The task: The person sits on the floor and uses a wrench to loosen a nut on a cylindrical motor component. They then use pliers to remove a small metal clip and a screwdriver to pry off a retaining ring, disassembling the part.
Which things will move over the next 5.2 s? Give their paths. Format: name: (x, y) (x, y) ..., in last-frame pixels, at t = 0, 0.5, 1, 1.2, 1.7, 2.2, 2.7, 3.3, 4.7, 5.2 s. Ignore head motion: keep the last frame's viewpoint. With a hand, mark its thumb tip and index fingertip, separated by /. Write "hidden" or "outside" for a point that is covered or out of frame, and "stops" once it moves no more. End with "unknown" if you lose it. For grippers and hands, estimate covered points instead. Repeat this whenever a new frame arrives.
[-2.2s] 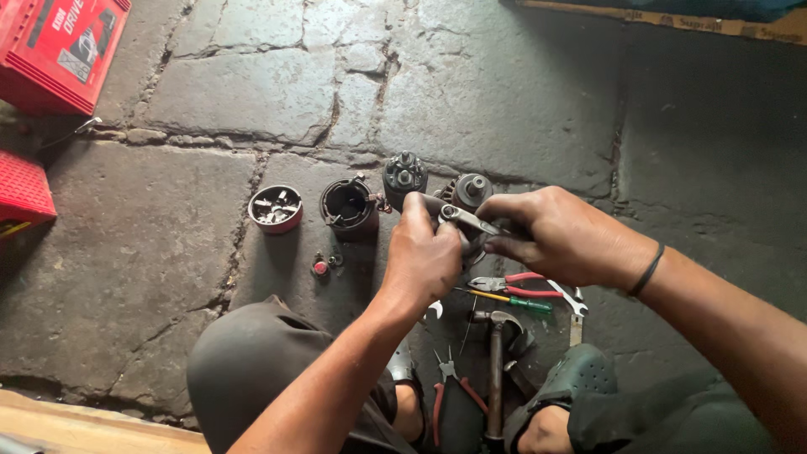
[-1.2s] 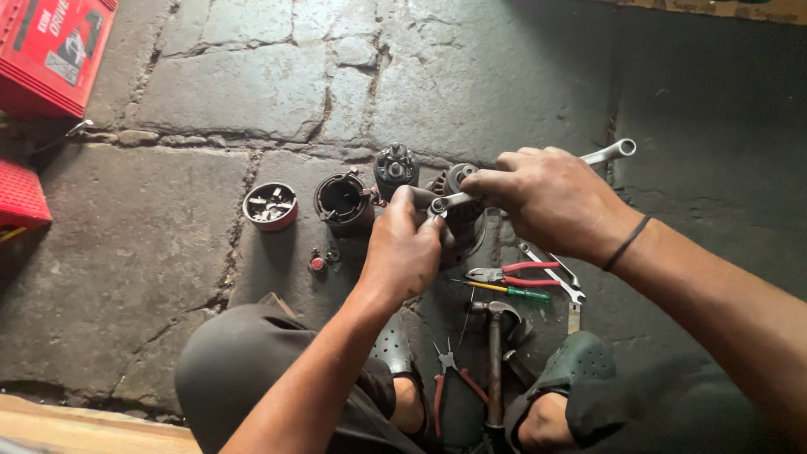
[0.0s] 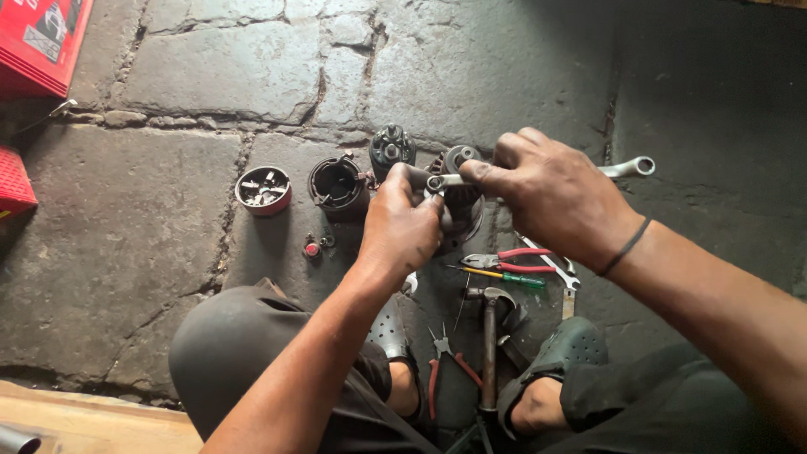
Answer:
long offset ring wrench: (540, 175) (534, 188) (532, 192) (533, 194) (535, 211) (541, 183) (522, 222) (523, 228) (508, 121) (509, 115)
open-ended silver spanner: (420, 237) (426, 236) (443, 237) (444, 241) (429, 236) (433, 238) (437, 240) (434, 238) (440, 234) (441, 228)
left hand: (438, 194)/(432, 188) (441, 191)/(432, 187) (447, 193)/(461, 209) (448, 191)/(464, 200) (442, 197)/(451, 210) (447, 199)/(462, 204) (447, 198)/(460, 208) (441, 201)/(460, 203) stops
right hand: (508, 184)/(463, 167) (498, 172)/(491, 159) (498, 179)/(492, 164) (498, 184)/(490, 163) (491, 202)/(487, 176) (487, 180)/(476, 169) (476, 193)/(469, 197) (475, 200)/(470, 199) (486, 149)/(482, 134) (483, 137)/(485, 121)

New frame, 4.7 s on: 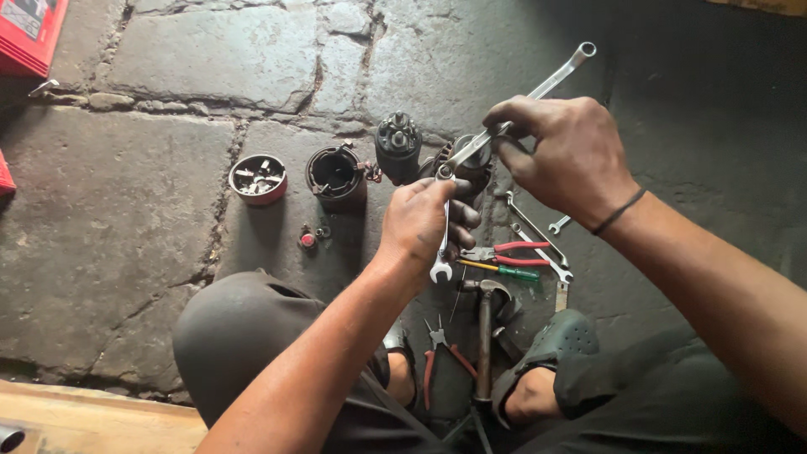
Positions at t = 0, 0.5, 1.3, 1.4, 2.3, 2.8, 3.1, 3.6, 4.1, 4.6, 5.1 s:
long offset ring wrench: (517, 111) (518, 105) (525, 90) (532, 100) (453, 82) (373, 229) (450, 252) (539, 209) (506, 80) (366, 205) (515, 238)
open-ended silver spanner: (444, 224) (444, 219) (459, 222) (458, 222) (456, 221) (464, 219) (469, 218) (454, 222) stops
left hand: (452, 184)/(471, 187) (440, 169)/(465, 188) (458, 179)/(474, 180) (456, 176)/(475, 181) (454, 176)/(478, 183) (427, 194)/(443, 193) (458, 187)/(472, 189) (433, 166)/(465, 190) (439, 172)/(472, 187) (409, 189)/(443, 173) (447, 172)/(469, 191)
right hand: (494, 139)/(490, 124) (491, 127)/(493, 111) (489, 121)/(490, 95) (496, 125)/(499, 105) (441, 108)/(461, 30) (354, 256)/(355, 229) (457, 309)/(433, 279) (566, 234)/(574, 221) (523, 59)/(523, 53) (313, 206)/(342, 195) (479, 290)/(505, 256)

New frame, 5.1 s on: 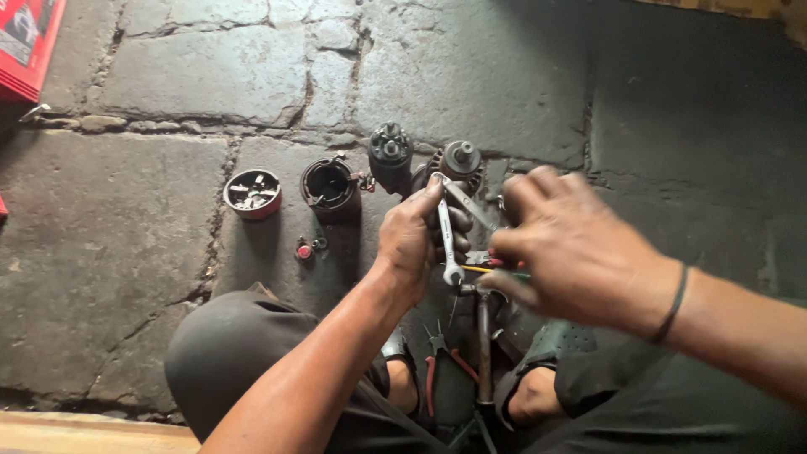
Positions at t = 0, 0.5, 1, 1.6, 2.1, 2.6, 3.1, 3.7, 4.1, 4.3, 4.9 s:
long offset ring wrench: (504, 240) (502, 130) (513, 106) (540, 234) (556, 190) (543, 201) (535, 213) stops
open-ended silver spanner: (445, 228) (443, 227) (437, 227) (486, 226) (524, 200) (514, 212) (506, 224) stops
small steel nut: (438, 178) (437, 174) (435, 179) hidden hidden (419, 186) (416, 187) (416, 185) (418, 182) (420, 181) hidden
left hand: (435, 180)/(457, 198) (430, 181)/(459, 193) (434, 188)/(454, 192) (491, 213)/(488, 199) (433, 189)/(420, 155) (429, 187)/(419, 181) (436, 186)/(415, 173) (435, 183)/(408, 191) (431, 177)/(412, 184) (432, 185)/(420, 162) (432, 178)/(422, 183)
right hand: (473, 292)/(496, 258) (501, 128)/(508, 144) (543, 77)/(520, 99) (506, 224)/(490, 228) (520, 205)/(521, 191) (510, 215)/(511, 205) (499, 227)/(500, 218) stops

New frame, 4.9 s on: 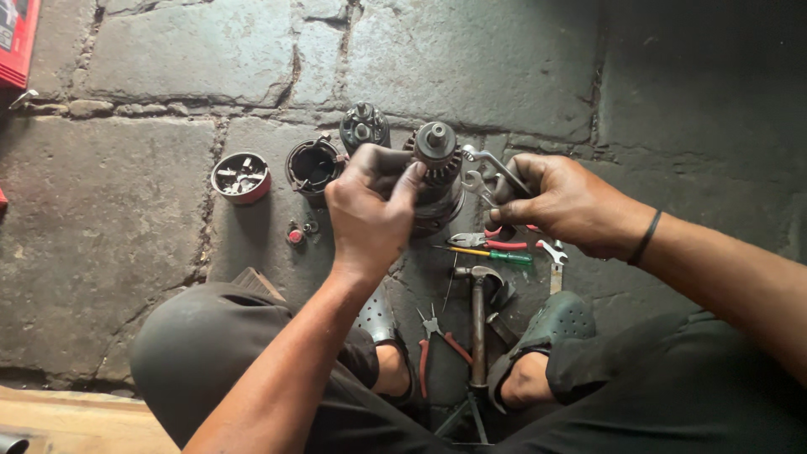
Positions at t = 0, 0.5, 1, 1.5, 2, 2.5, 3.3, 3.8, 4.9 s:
long offset ring wrench: (535, 199) (536, 193) (535, 197) (529, 205) (529, 204) (522, 220) (511, 247) (511, 244) (522, 217)
open-ended silver spanner: (506, 213) (507, 208) (506, 213) (501, 219) (502, 219) hidden hidden hidden (490, 229)
left hand: (421, 162)/(410, 167) (425, 160)/(404, 167) (424, 158)/(403, 167) (436, 161)/(401, 155) (420, 165)/(414, 159) (423, 155)/(406, 166) (427, 158)/(405, 166) (418, 163)/(402, 143) (433, 156)/(408, 163)
right hand: (495, 215)/(499, 207) (500, 208)/(503, 200) (499, 212)/(500, 203) (493, 220)/(498, 212) (491, 219)/(496, 211) (499, 235)/(495, 228) (497, 261)/(495, 242) (483, 256)/(493, 240) (482, 222)/(482, 211)

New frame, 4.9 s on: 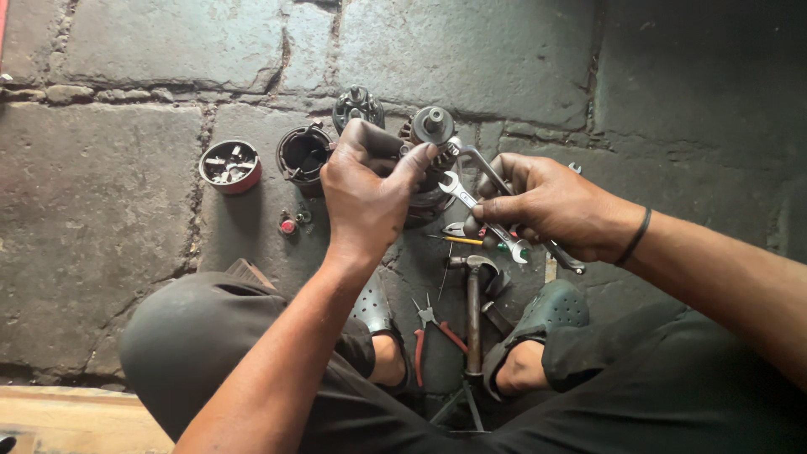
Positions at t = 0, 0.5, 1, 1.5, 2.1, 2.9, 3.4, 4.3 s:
left hand: (426, 142)/(400, 149) (419, 145)/(404, 135) (421, 140)/(397, 153) (423, 142)/(416, 141) (422, 138)/(395, 155) (412, 139)/(387, 152) (418, 137)/(402, 142) (425, 120)/(382, 134)

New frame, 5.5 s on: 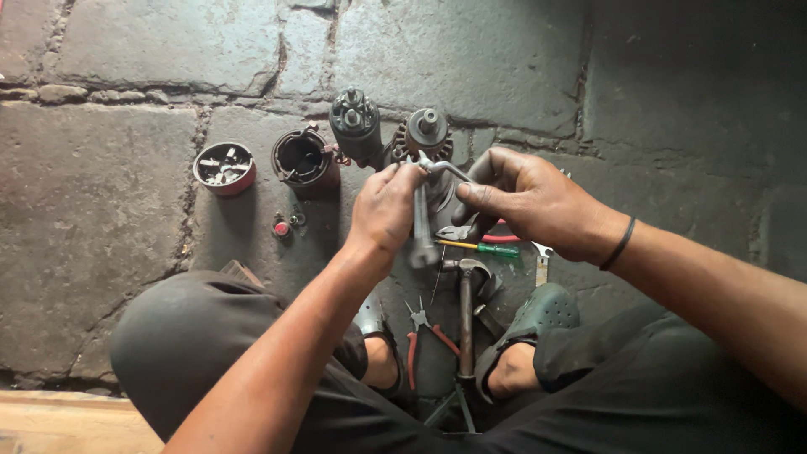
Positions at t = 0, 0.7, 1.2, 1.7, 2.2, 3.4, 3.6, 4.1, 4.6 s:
long offset ring wrench: (502, 204) (508, 198) (506, 200) (505, 200) (505, 203) (505, 199) (505, 202) (483, 246) (510, 189)
open-ended silver spanner: (421, 212) (362, 193) (344, 186) (339, 157) (340, 143) (376, 194) (395, 203) (416, 205) (443, 180)
left hand: (418, 167)/(432, 182) (390, 170)/(388, 182) (378, 156)/(366, 166) (376, 134)/(348, 150) (384, 121)/(365, 131) (393, 149)/(403, 170) (389, 163)/(409, 182) (404, 162)/(428, 168) (412, 172)/(411, 165)
right hand: (464, 189)/(465, 195) (470, 182)/(471, 190) (468, 187)/(469, 194) (467, 189)/(469, 196) (466, 191)/(470, 197) (467, 188)/(470, 196) (464, 187)/(472, 198) (432, 259)/(438, 242) (474, 202)/(485, 185)

